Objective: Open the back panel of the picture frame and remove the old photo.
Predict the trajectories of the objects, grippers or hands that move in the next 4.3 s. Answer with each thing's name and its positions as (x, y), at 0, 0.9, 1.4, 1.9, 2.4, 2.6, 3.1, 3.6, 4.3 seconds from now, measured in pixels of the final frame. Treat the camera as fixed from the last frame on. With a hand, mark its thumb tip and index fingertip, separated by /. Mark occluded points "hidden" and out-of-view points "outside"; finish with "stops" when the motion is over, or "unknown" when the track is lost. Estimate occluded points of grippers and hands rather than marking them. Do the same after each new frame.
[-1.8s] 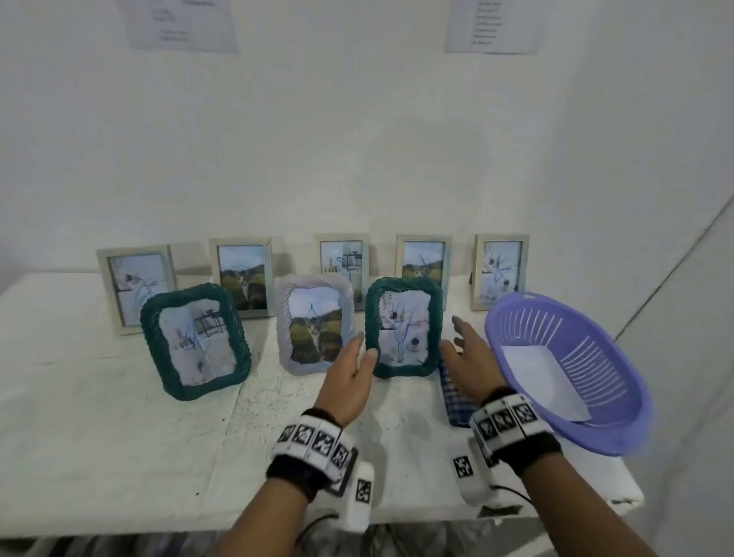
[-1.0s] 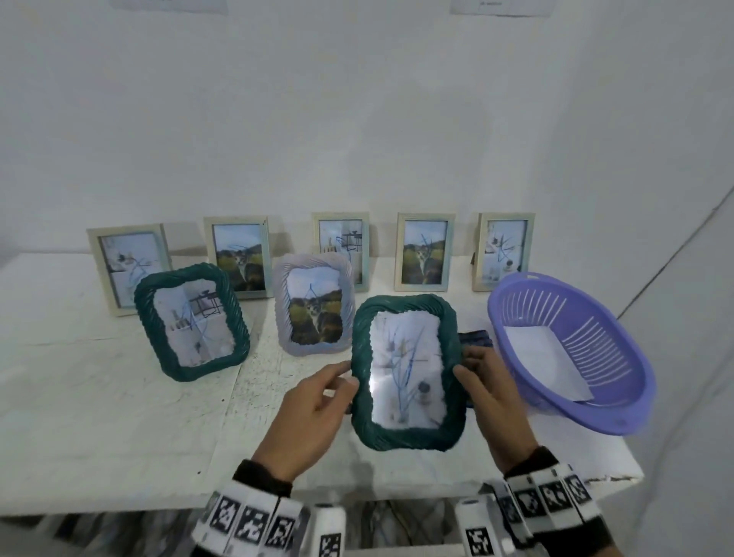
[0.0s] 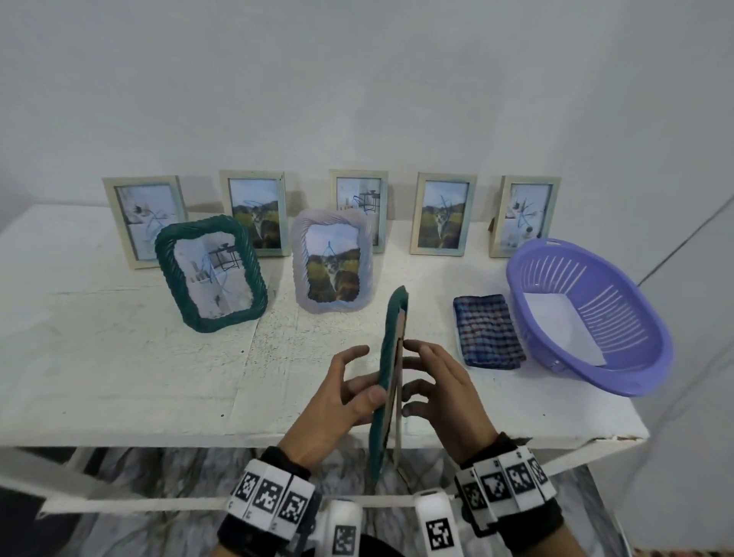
green woven picture frame: (388, 382) (376, 389) stops
brown cardboard back panel: (399, 379) (374, 389) stops
left hand: (390, 390)/(372, 349) (333, 382)/(332, 379) (330, 383)/(331, 381) (344, 335)/(335, 339) (347, 343)/(337, 343) (347, 350)/(337, 341) (370, 419)/(344, 359) (369, 417)/(342, 359) (338, 422)/(343, 375)
right hand: (422, 348)/(401, 344) (411, 364)/(405, 355) (422, 366)/(408, 350) (386, 395)/(385, 362) (384, 397)/(384, 362) (383, 398)/(385, 364) (428, 431)/(406, 438) (424, 423)/(401, 413) (404, 426)/(390, 415)

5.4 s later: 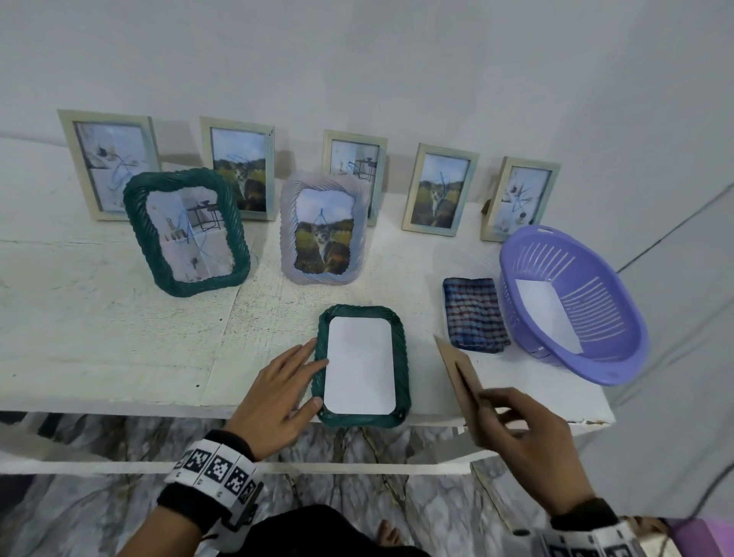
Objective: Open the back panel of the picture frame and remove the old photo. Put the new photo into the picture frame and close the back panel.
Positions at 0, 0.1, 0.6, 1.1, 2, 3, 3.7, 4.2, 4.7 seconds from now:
brown cardboard back panel: (462, 385) (477, 405) (466, 363) (470, 371) stops
old pale still-life photo: (360, 365) (360, 365) (360, 365) (360, 364) (361, 344) (486, 354) (579, 422) (551, 385) (550, 385)
purple plastic basket: (572, 303) (572, 303) (572, 303) (572, 303) (572, 303) (572, 303) (587, 303) (594, 313) (595, 312)
left hand: (321, 397)/(327, 359) (321, 395)/(328, 359) (322, 397)/(328, 359) (322, 396)/(329, 358) (322, 396)/(328, 361) (329, 391)/(334, 349) (534, 337)/(537, 323) (531, 348)/(534, 334) (535, 345)/(534, 326)
right hand: (483, 414)/(477, 403) (485, 433)/(482, 416) (459, 393)/(466, 381) (386, 382)/(394, 366) (385, 379)/(376, 338) (519, 389)/(508, 368) (610, 487)/(593, 452) (578, 406)/(564, 395) (673, 299)/(663, 284)

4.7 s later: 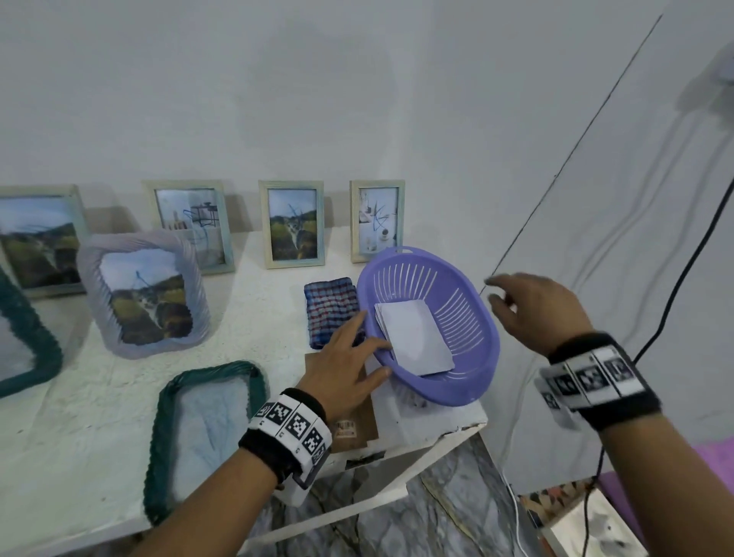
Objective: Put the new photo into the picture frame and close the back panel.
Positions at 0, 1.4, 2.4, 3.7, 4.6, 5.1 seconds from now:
brown cardboard back panel: (347, 413) (347, 413) (347, 413) (335, 393) (202, 438) (203, 438)
new landscape photo with animal: (415, 336) (319, 310) (209, 433) (209, 439) hidden hidden
purple plastic basket: (428, 325) (407, 333) stops
left hand: (389, 368)/(390, 347) (291, 314)/(295, 307) (172, 450)/(167, 420) (163, 451)/(166, 430) stops
right hand: (493, 297)/(486, 283) (340, 251)/(320, 247) (242, 423)/(242, 412) (323, 413)/(355, 401) (173, 459)/(224, 417) (161, 469)/(228, 417)

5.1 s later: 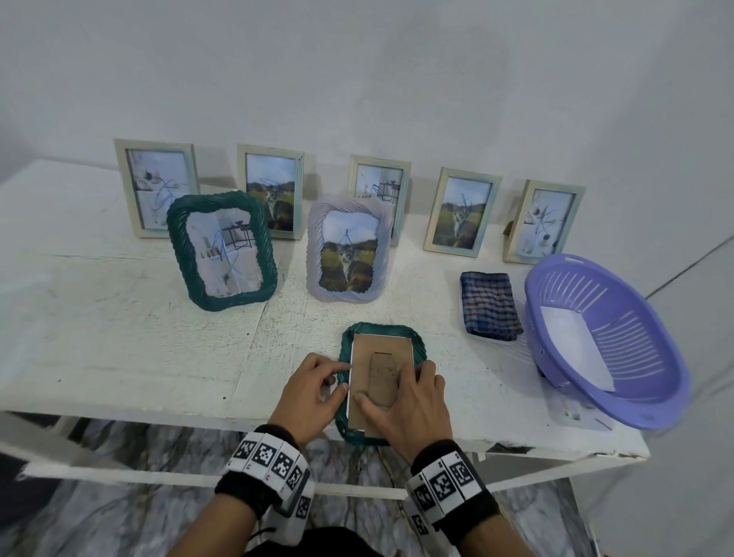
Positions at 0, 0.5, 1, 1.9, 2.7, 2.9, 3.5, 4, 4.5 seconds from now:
left hand: (346, 384)/(352, 365) (375, 410)/(383, 381) (375, 419)/(386, 394) (376, 420)/(387, 393) (336, 438)/(342, 422) (335, 444)/(347, 420) (336, 430)/(351, 417) (391, 381)/(392, 350) (389, 377)/(393, 350)
right hand: (357, 394)/(398, 370) (429, 412)/(421, 411) (424, 445)/(423, 436) (422, 433)/(417, 425) (379, 452)/(381, 422) (380, 453)/(381, 421) (379, 452)/(380, 420) (414, 365)/(417, 338) (422, 365)/(412, 338)

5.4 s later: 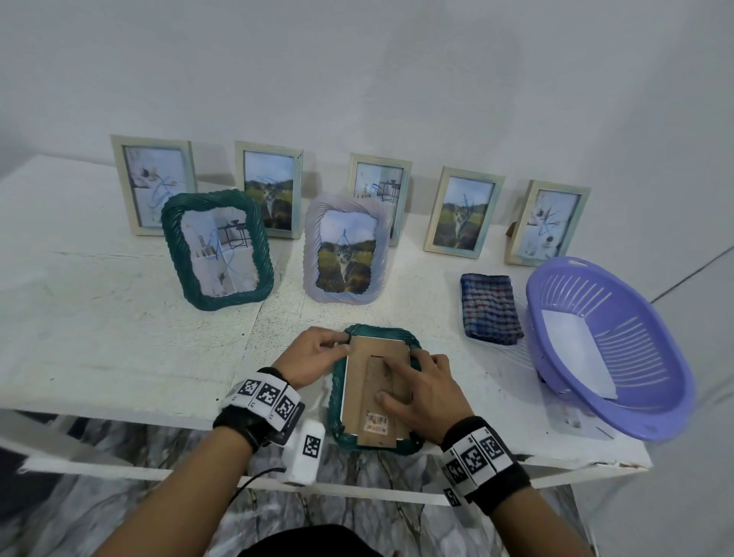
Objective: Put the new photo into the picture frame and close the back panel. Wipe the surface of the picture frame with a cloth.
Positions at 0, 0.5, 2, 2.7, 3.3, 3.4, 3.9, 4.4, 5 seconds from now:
blue checkered cloth: (491, 308) (491, 308) (491, 308) (480, 294) (397, 342) (392, 342) (376, 361) (378, 368) (399, 342)
left hand: (349, 347)/(349, 337) (338, 363)/(334, 343) (346, 376)/(354, 349) (349, 374)/(355, 346) (351, 378)/(356, 354) stops
right hand: (378, 393)/(385, 358) (379, 393)/(387, 361) (430, 363)/(436, 367) (480, 307)/(486, 294) (394, 368)/(402, 356) (401, 393)/(400, 373) (389, 384)/(378, 369) (391, 385)/(384, 381) (405, 359)/(403, 340)

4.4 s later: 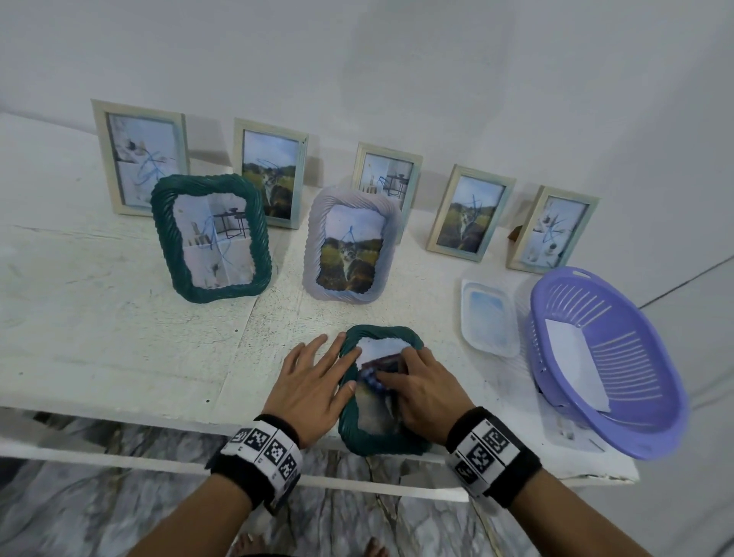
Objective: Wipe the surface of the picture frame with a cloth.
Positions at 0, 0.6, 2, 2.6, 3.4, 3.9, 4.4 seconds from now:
blue checkered cloth: (380, 374) (400, 347) (406, 367) (386, 402) (387, 405) (405, 418) (403, 408)
right hand: (392, 393)/(383, 386) (407, 365)/(405, 345) (416, 401)/(411, 381) (406, 431)/(386, 420) (405, 434)/(385, 424) (423, 444)/(407, 440) (420, 420)/(409, 424)

